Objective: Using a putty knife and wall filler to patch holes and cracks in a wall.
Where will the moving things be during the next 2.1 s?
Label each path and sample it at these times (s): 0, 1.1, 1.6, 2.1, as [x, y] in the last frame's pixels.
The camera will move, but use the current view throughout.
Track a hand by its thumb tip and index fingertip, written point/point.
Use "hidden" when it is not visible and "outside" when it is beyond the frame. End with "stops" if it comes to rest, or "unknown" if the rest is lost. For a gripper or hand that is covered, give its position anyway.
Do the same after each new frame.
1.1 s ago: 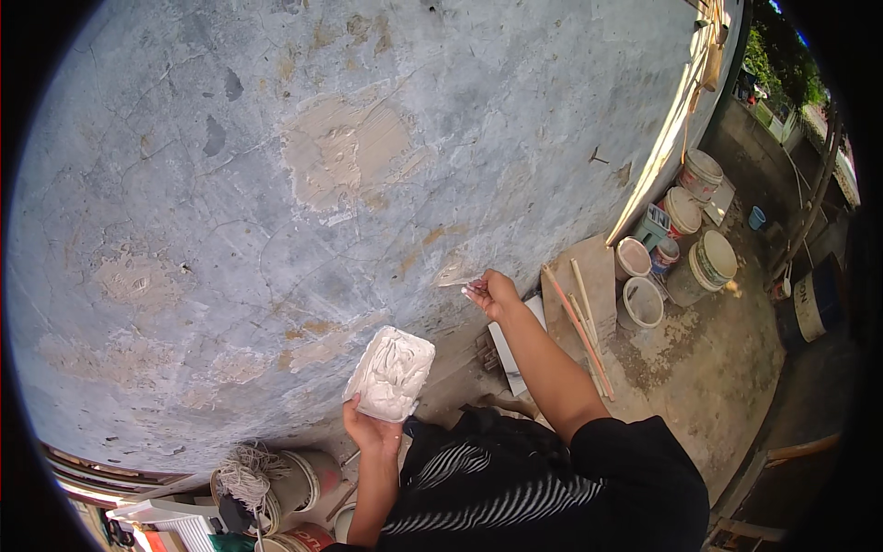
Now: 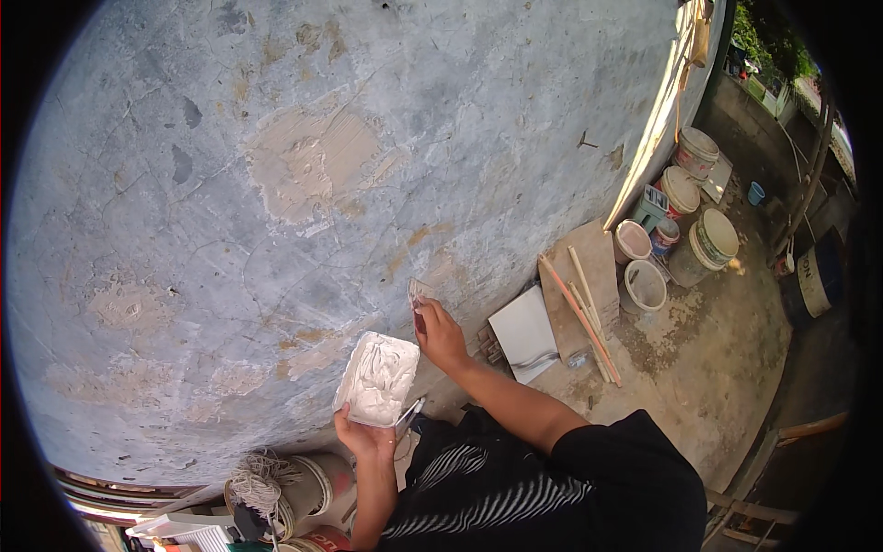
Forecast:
putty knife with red handle: [417, 304] [438, 306] [435, 277] [433, 334]
right hand: [423, 327]/[424, 308] [449, 314]/[451, 294] [429, 302]/[437, 279] [444, 342]/[444, 330]

